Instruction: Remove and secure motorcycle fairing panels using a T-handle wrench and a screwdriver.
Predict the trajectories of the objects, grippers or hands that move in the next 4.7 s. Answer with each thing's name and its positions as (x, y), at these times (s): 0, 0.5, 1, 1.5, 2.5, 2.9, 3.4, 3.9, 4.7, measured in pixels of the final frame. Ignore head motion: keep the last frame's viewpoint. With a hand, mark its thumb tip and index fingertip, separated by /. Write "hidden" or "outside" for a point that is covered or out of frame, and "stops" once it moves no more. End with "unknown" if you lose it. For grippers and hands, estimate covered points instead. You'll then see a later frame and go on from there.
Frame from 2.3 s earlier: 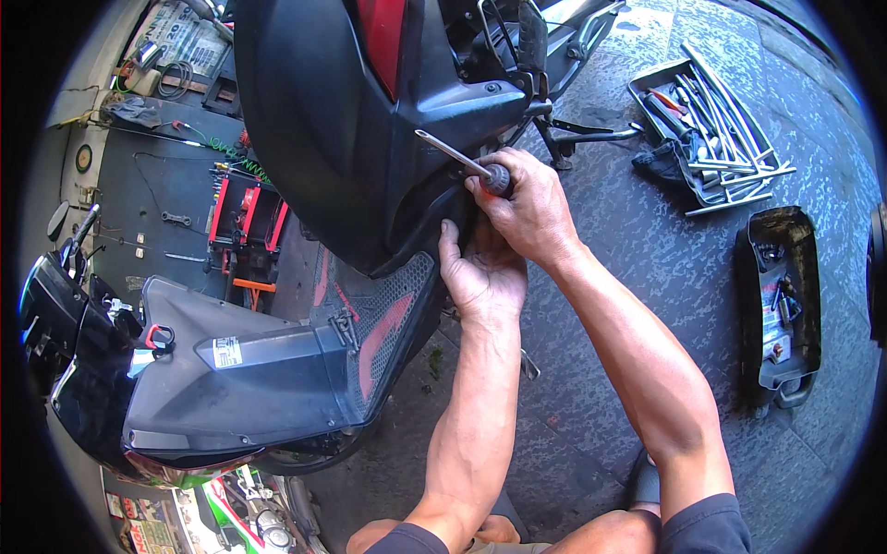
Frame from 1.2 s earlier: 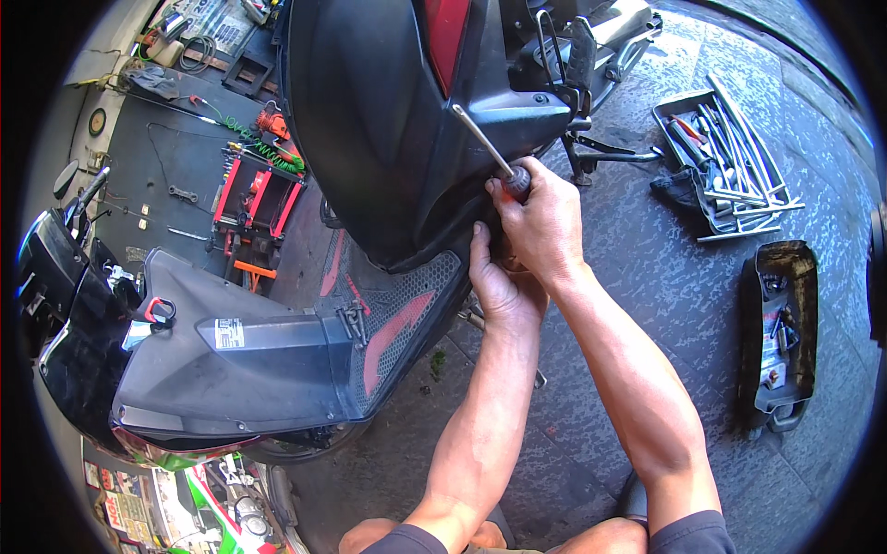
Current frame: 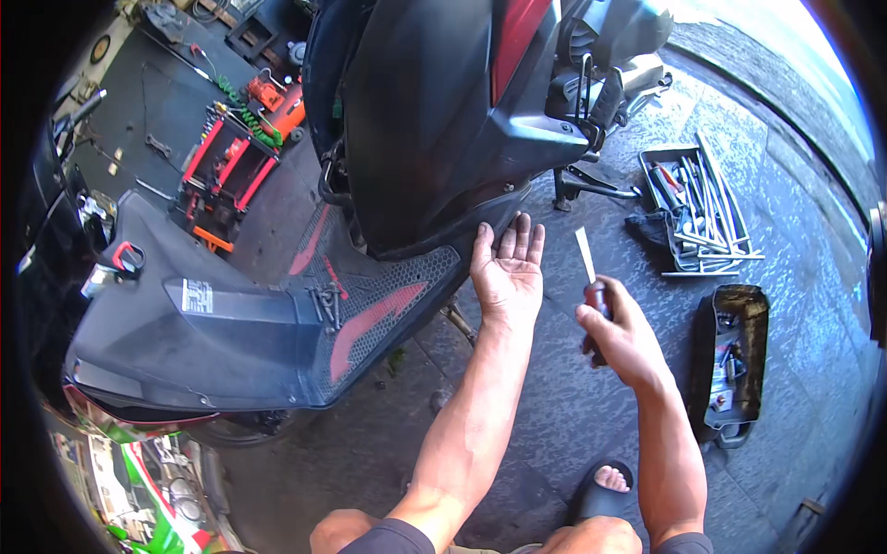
red and black handled screwdriver: (593, 284) (563, 249) (564, 248) (566, 247) (601, 217) (615, 209) (610, 218) (589, 229) (586, 230)
right hand: (580, 303)/(591, 277) (586, 300)/(581, 242) (587, 296)/(580, 237) (588, 295)/(580, 237) (638, 227)/(648, 216) (649, 222)/(661, 197) (646, 228)/(650, 211) (634, 237)/(646, 210) (615, 241)/(633, 215)

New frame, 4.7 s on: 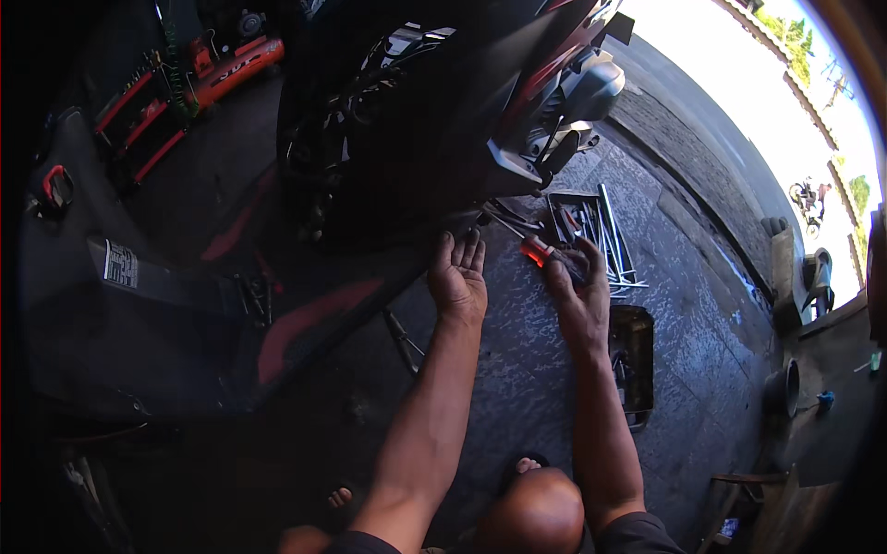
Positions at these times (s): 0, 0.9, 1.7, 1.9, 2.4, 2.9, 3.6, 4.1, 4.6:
red and black handled screwdriver: (534, 249) (531, 237) (536, 236) (536, 235) (530, 237) (534, 242) (525, 244) (547, 252) (465, 346)
left hand: (444, 234)/(452, 227) (446, 232)/(459, 224) (451, 233)/(462, 224) (450, 233)/(462, 225) (454, 233)/(463, 225) (453, 233)/(465, 225) (489, 290)/(495, 303) (269, 322)/(265, 311) (339, 346)/(338, 345)
right hand: (561, 260)/(570, 243) (565, 239)/(578, 222) (567, 237)/(580, 220) (562, 242)/(581, 221) (554, 255)/(566, 230) (560, 254)/(563, 248) (538, 264)/(558, 245) (555, 270)/(558, 263) (437, 371)/(441, 357)

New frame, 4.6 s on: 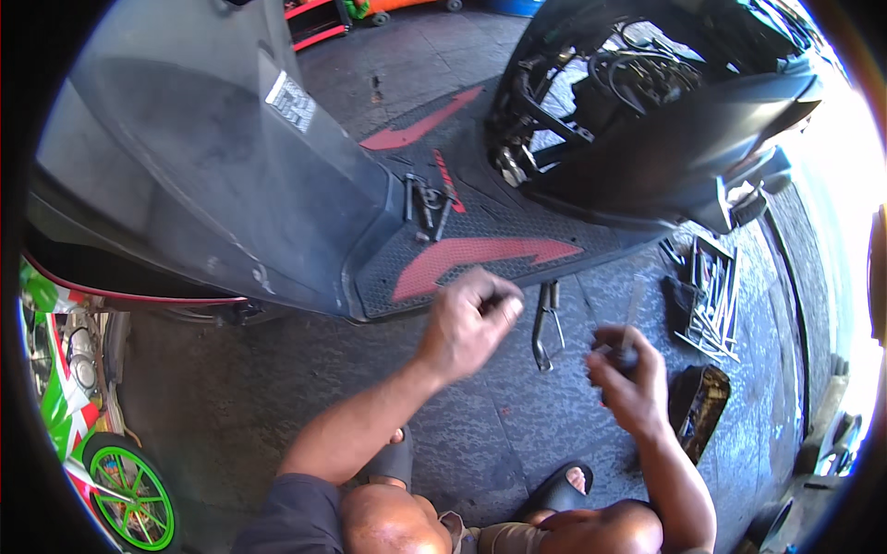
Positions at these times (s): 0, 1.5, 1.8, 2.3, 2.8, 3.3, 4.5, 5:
red and black handled screwdriver: (625, 346) (594, 280) (578, 268) (569, 264) (565, 260) (558, 260) (593, 244) (584, 239)
left hand: (509, 296)/(507, 294) (522, 249)/(513, 245) (519, 246)/(510, 248) (519, 246)/(511, 247) (521, 247)/(512, 249) (520, 243)/(513, 244) (525, 251)/(511, 251) (526, 251)/(511, 250)
right hand: (591, 358)/(597, 347) (563, 281)/(562, 279) (548, 270)/(549, 274) (546, 272)/(548, 276) (548, 270)/(557, 269) (551, 277)/(566, 261) (612, 256)/(605, 232) (609, 238)/(595, 223)

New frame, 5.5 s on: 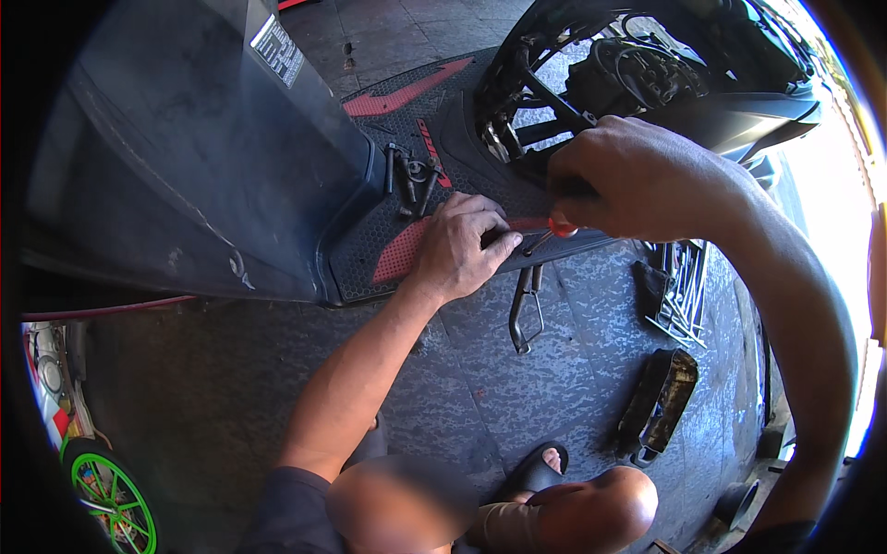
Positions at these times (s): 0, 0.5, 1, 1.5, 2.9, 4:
right hand: (578, 214)/(584, 212) (571, 197)/(573, 176) (580, 221)/(582, 178) (569, 215)/(575, 171) (577, 221)/(592, 195) (588, 233)/(589, 213)

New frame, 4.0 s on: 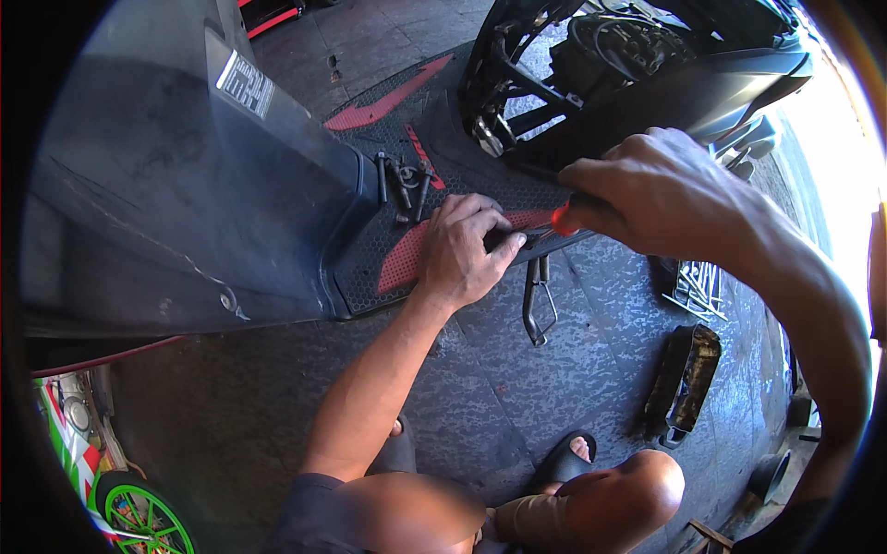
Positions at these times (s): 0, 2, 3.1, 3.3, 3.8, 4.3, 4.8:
red and black handled screwdriver: (565, 219) hidden (648, 477) (646, 475) (658, 458) (655, 457) (664, 451)
scooter side kickstand: (538, 301) (538, 301) (497, 280) (513, 285) (599, 253) (628, 216) (628, 216)
left hand: (516, 240)/(500, 232) (502, 237)/(492, 228) (523, 314)/(498, 318) (530, 312)/(521, 317) (620, 247)/(618, 249) (589, 290)/(582, 259) (427, 365)/(425, 340)
right hand: (578, 221)/(577, 199) (561, 214)/(554, 200) (648, 474)/(638, 474) (646, 470)/(639, 468) (654, 452)/(645, 452) (659, 438)/(649, 450) (665, 436)/(658, 449)

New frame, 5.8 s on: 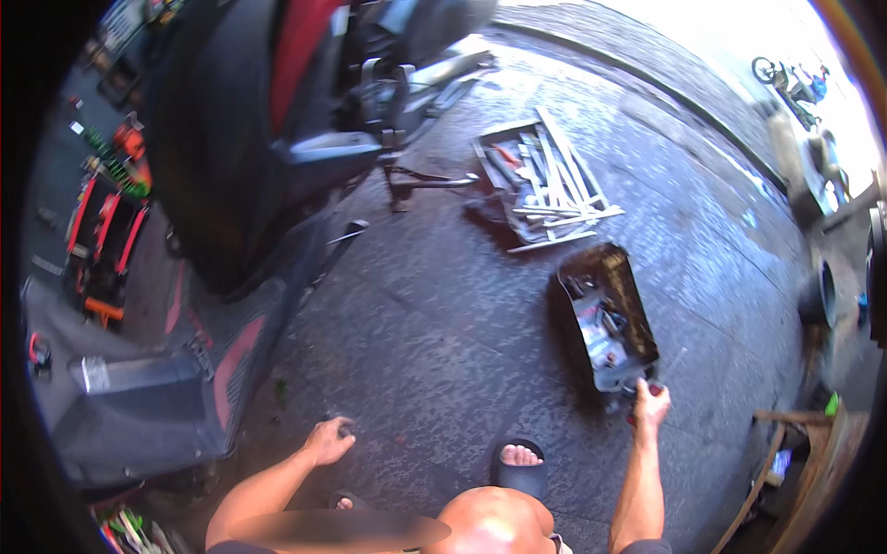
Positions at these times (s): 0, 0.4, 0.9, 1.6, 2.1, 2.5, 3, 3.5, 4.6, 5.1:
red and black handled screwdriver: (654, 391) (638, 382) (356, 312) (557, 263) (567, 389) (600, 336) (583, 311) (586, 312) (234, 345) (213, 305)
black plastic parts container: (610, 321) (529, 372) hidden hidden hidden hidden hidden hidden (118, 262) hidden
rectangular tray of tools: (541, 183) (541, 183) (541, 183) (554, 183) (564, 279) (558, 290) stops
dark rag: (488, 211) (488, 211) (488, 211) (488, 211) (485, 241) (467, 247) stops
metal T-handle wrench: hidden hidden hidden hidden hidden (563, 291) (569, 289) (569, 292) (225, 327) (223, 285)
left hand: (350, 439)/(346, 423) (300, 478)/(293, 469) (292, 531)/(285, 522) (328, 445)/(322, 429) (398, 424)/(396, 408) (490, 376)/(488, 363) (404, 415)/(403, 403) (388, 431)/(386, 420) (367, 498)/(368, 498) (351, 486)/(355, 492)
right hand: (639, 382)/(646, 386) (614, 383)/(623, 384) (354, 305)/(358, 320) (558, 236)/(557, 244) (582, 352)/(577, 359) (597, 336)/(603, 336) (574, 322)/(592, 322) (580, 323)/(588, 323) (246, 355)/(256, 346) (225, 317)/(228, 316)

